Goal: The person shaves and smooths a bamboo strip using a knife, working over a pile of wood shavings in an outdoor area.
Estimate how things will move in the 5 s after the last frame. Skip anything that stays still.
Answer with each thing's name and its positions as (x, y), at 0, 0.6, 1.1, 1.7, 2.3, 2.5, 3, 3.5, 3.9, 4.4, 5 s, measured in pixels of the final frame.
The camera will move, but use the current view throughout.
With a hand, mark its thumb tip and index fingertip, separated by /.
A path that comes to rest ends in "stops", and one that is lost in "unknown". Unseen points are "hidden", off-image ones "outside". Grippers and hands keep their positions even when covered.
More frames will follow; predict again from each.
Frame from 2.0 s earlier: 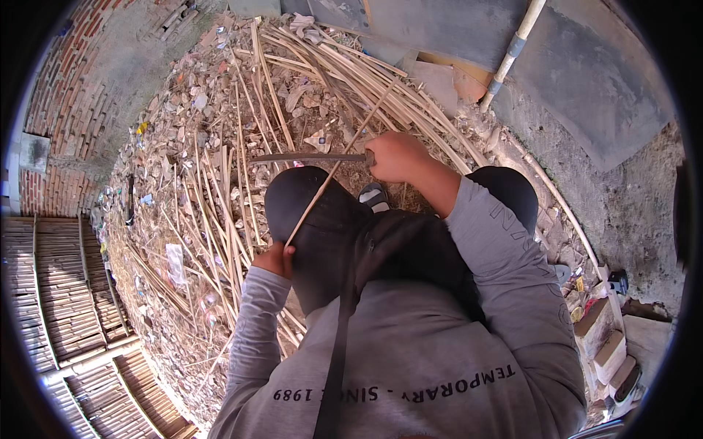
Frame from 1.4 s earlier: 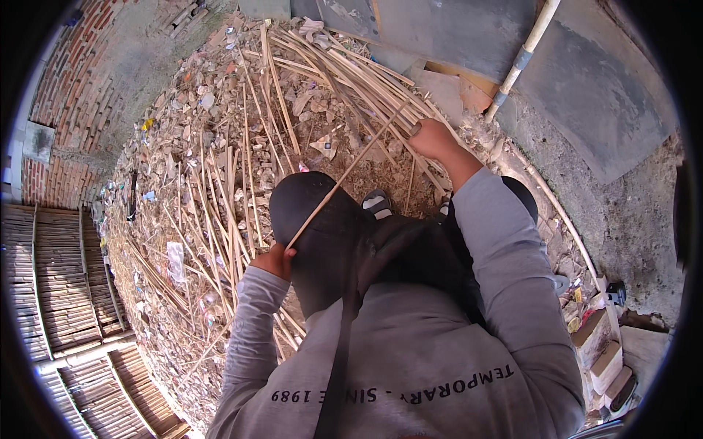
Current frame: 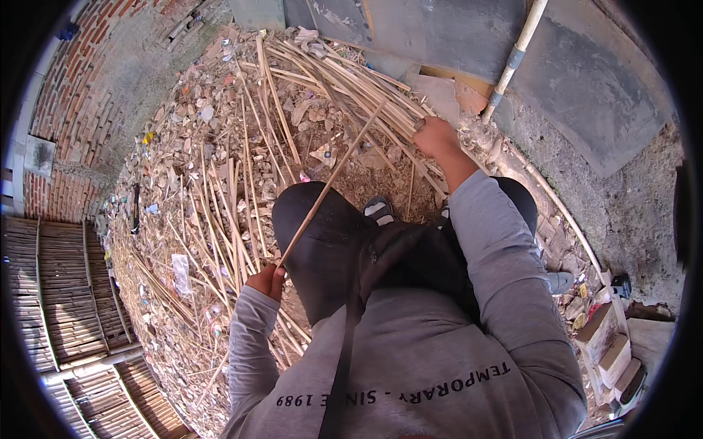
long knife: (387, 108) (364, 108) (329, 152) (330, 162) (358, 122) (324, 173) (334, 150) (361, 117) (325, 177) (339, 150) (345, 134)
thin bamboo strip: (310, 215) (302, 203) (317, 209) (319, 207) (312, 209) (313, 210) (315, 207) (312, 214) stops
left hand: (281, 269)/(280, 277) (283, 264)/(280, 269) (292, 261)/(288, 270) (293, 260)/(291, 269) (285, 257)/(288, 264) (287, 259)/(291, 268) (289, 257)/(292, 267) (287, 267)/(288, 273) (289, 268)/(287, 277) (287, 265)/(283, 273) (283, 262)/(279, 271)
right hand: (415, 139)/(416, 134) (384, 142)/(390, 131) (381, 175)/(376, 165) (385, 172)/(384, 164) (383, 159)/(388, 150) (378, 176)/(378, 166) (389, 163)/(388, 152) (389, 149)/(397, 130) (376, 180)/(377, 168) (384, 167)/(384, 157) (386, 157)/(389, 148)

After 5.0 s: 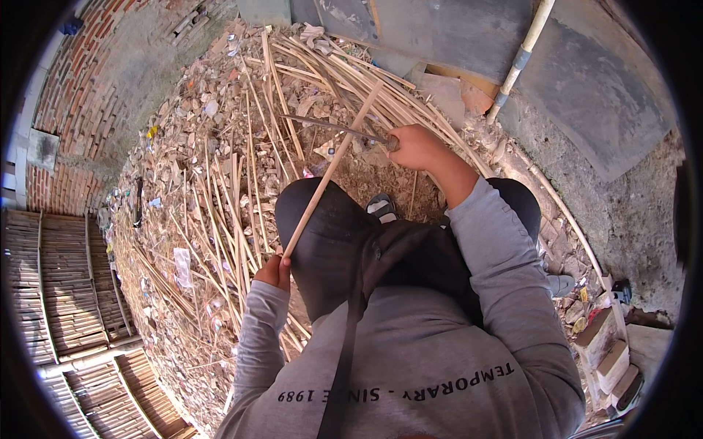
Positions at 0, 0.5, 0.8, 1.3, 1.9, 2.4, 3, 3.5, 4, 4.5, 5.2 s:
long knife: (349, 131) (344, 137) (354, 127) (355, 124) (328, 158) (336, 144) (394, 94) (337, 151) (346, 136) (371, 114) (338, 147)
left hand: (285, 257)/(281, 266) (287, 257)/(283, 264) (285, 260)/(284, 270) (281, 265)/(281, 274) (278, 272)/(277, 277) (276, 269)/(275, 275) (282, 263)/(281, 269) (280, 252)/(278, 265) stops
right hand: (390, 155)/(394, 146) (388, 161)/(388, 151) (395, 156)/(393, 148) (394, 151)/(396, 143) (388, 163)/(380, 150) (394, 152)/(395, 143) (413, 115)/(422, 108) (391, 161)/(393, 151) (393, 156)/(394, 151) (401, 148)/(403, 143) (393, 158)/(392, 151)

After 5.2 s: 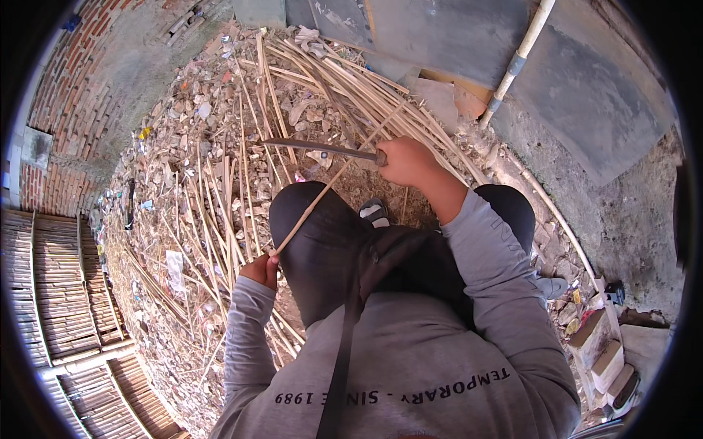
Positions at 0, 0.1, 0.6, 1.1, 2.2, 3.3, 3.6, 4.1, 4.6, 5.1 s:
long knife: (335, 149) (335, 160) (327, 176) (328, 171) (356, 124) (324, 168) (348, 139) (330, 169) (338, 152) (349, 129)
thin bamboo strip: (309, 211) (308, 212) (311, 209) (316, 208) (322, 201) (317, 208) (320, 211) (313, 219) (312, 213) (310, 215)
left hand: (275, 255)/(271, 267) (276, 255)/(272, 266) (277, 253)/(273, 266) (288, 249)/(284, 254) (294, 245)/(288, 254) (288, 251)/(284, 251) (289, 253)/(284, 265) (278, 264)/(274, 274) stops
right hand: (390, 162)/(389, 155) (390, 164)/(389, 157) (382, 179)/(380, 169) (378, 181)/(381, 167) (392, 166)/(394, 153) (384, 170)/(384, 164) (393, 165)/(394, 159) (384, 174)/(383, 167) (387, 171)/(386, 163) (392, 160)/(392, 152)

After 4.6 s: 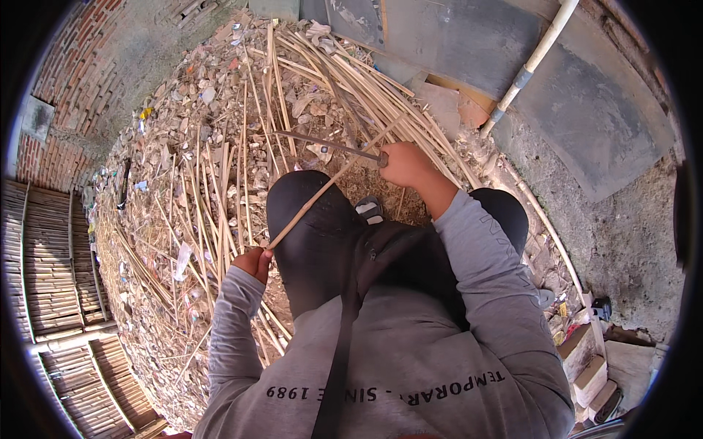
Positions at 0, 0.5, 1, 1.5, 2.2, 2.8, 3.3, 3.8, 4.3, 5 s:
long knife: (338, 147) (351, 125) (327, 155) (404, 92) (416, 114) (392, 90) (417, 81) (435, 73) (410, 75) (365, 128)
thin bamboo strip: (308, 205) (305, 207) (304, 208) (180, 199) hidden hidden hidden hidden hidden hidden
thin bamboo strip: hidden hidden hidden hidden (215, 255) (332, 187) (365, 206) (353, 201) (340, 198) (336, 190)
left hand: (270, 249)/(264, 261) (266, 251)/(263, 263) (267, 253)/(267, 262) (179, 245)/(182, 248) (216, 270)/(227, 279) (296, 255)/(297, 266) (308, 273)/(296, 270) (282, 274)/(278, 276) (276, 274)/(267, 273) (286, 264)/(282, 267)
right hand: (384, 169)/(384, 162) (390, 159)/(391, 151) (383, 166)/(384, 157) (414, 133)/(420, 131) (458, 154)/(463, 141) (416, 175)/(407, 157) (424, 160)/(416, 145) (429, 130)/(428, 118) (420, 129)/(425, 119) (401, 163)/(408, 156)

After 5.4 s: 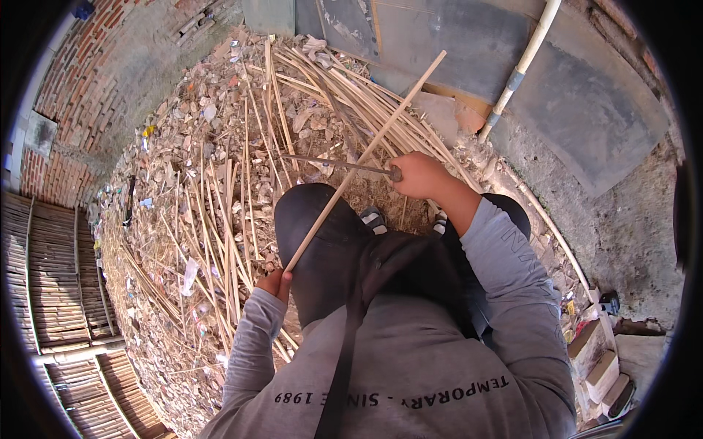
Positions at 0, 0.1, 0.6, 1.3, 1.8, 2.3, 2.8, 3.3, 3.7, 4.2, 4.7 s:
long knife: (351, 166) (343, 182) (357, 141) (347, 164) (349, 163) (371, 129) (367, 137) (370, 129) (339, 178) (346, 144) (353, 154)
thin bamboo strip: (335, 199) (336, 200) (334, 197) (335, 195) (335, 195) (335, 192) (333, 189) (326, 186) (337, 199) (334, 197) (331, 200)
right hand: (397, 184)/(398, 176) (397, 188)/(397, 178) (402, 171)/(403, 161) (403, 174)/(399, 165) (402, 169)/(401, 162) (407, 161)/(406, 151) (398, 174)/(396, 163) (402, 161)/(402, 151) (391, 183)/(394, 175) (393, 177)/(392, 168) (398, 178)/(396, 173)

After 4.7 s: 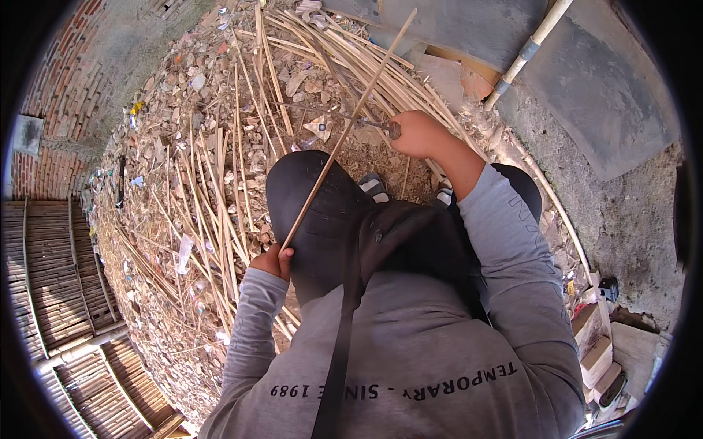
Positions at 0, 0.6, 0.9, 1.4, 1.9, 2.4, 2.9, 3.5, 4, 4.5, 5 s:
long knife: (349, 117) (324, 159) (356, 96) (347, 105) (327, 121) (337, 106) (326, 117) (350, 121) (356, 109) (327, 127) (349, 106)
left hand: (292, 247)/(281, 255) (292, 249)/(280, 253) (290, 245)/(278, 250) (289, 247)/(274, 249) (291, 247)/(277, 253) (276, 246)/(265, 257) (281, 249)/(276, 263) (288, 247)/(281, 257) (287, 244)/(277, 254) stops
right hand: (400, 143)/(397, 138) (388, 155)/(387, 145) (403, 128)/(400, 119) (394, 134)/(392, 121) (388, 141)/(386, 124) (387, 128)/(390, 118) (384, 142)/(385, 132) (389, 148)/(392, 137) (398, 137)/(396, 125) (388, 146)/(387, 134) (395, 143)/(393, 134)

